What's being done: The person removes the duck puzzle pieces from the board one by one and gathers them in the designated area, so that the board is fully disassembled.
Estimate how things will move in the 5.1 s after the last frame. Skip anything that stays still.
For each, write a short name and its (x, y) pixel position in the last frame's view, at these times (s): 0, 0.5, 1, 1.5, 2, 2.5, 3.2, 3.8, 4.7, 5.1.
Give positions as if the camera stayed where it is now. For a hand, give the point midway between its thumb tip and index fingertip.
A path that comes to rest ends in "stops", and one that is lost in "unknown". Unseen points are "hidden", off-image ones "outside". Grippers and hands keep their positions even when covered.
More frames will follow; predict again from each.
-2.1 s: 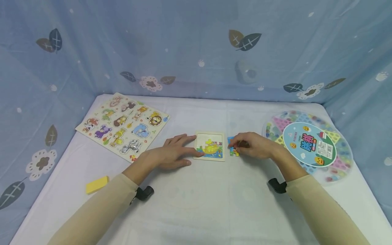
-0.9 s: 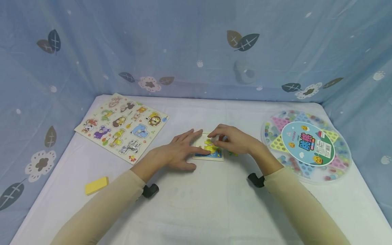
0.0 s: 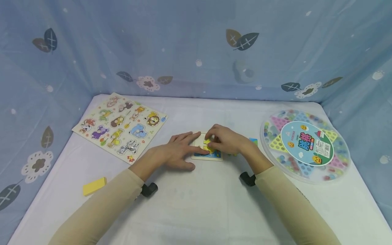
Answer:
yellow cross-shaped puzzle piece: (208, 145) (208, 144) (209, 142) (216, 142) (228, 146) (238, 148) (245, 151) (244, 151) stops
right hand: (207, 143) (209, 142) (210, 139) (218, 138) (229, 143) (241, 145) (248, 148) (246, 149) (245, 148) (239, 143)

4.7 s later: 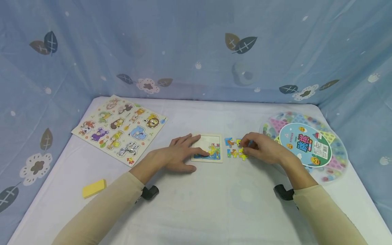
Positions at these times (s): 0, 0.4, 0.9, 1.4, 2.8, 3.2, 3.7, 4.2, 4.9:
yellow and pink edge puzzle piece: (215, 148) (215, 148) (215, 148) (215, 148) (215, 147) (219, 146) (230, 148) (241, 149) (251, 151)
right hand: (244, 149) (239, 144) (224, 140) (215, 147) (216, 146) (220, 143) (232, 144) (244, 146) (253, 146)

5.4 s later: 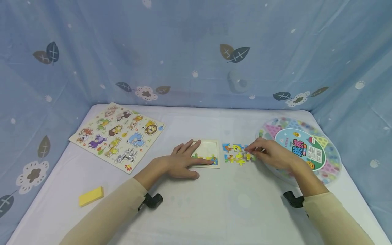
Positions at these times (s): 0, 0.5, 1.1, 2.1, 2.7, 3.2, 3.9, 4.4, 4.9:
right hand: (251, 153) (250, 157) (250, 157) (240, 152) (217, 152) (197, 156) (194, 160) stops

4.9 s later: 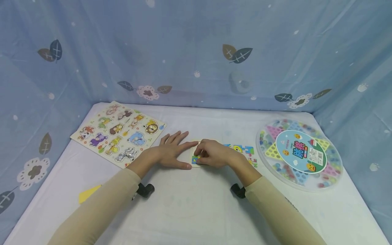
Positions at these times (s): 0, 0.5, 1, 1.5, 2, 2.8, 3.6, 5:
blue and green corner puzzle piece: (195, 159) (196, 159) (195, 159) (198, 157) (209, 155) (223, 160) (228, 169) (230, 172)
right hand: (197, 159) (196, 158) (195, 160) (198, 156) (210, 154) (225, 160) (230, 169) (214, 160)

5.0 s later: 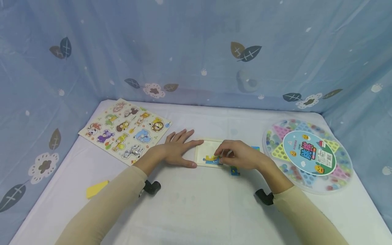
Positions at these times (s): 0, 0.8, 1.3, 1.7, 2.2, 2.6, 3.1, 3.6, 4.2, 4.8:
yellow and blue edge puzzle piece: (210, 161) (210, 160) (210, 159) (209, 159) (209, 159) (210, 158) (210, 158) (212, 159) (219, 158) (233, 158)
right hand: (219, 159) (210, 160) (210, 160) (209, 159) (209, 160) (210, 159) (210, 159) (211, 159) (219, 158) (234, 159)

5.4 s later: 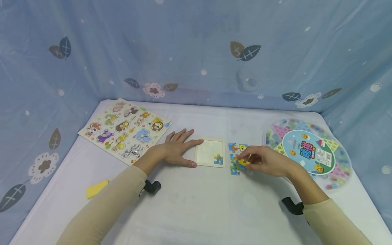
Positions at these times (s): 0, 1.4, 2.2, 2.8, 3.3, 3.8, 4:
yellow and blue edge puzzle piece: (243, 164) (248, 171) stops
right hand: (244, 166) (249, 170) (240, 161) (228, 155) (221, 155) (219, 156) (218, 158)

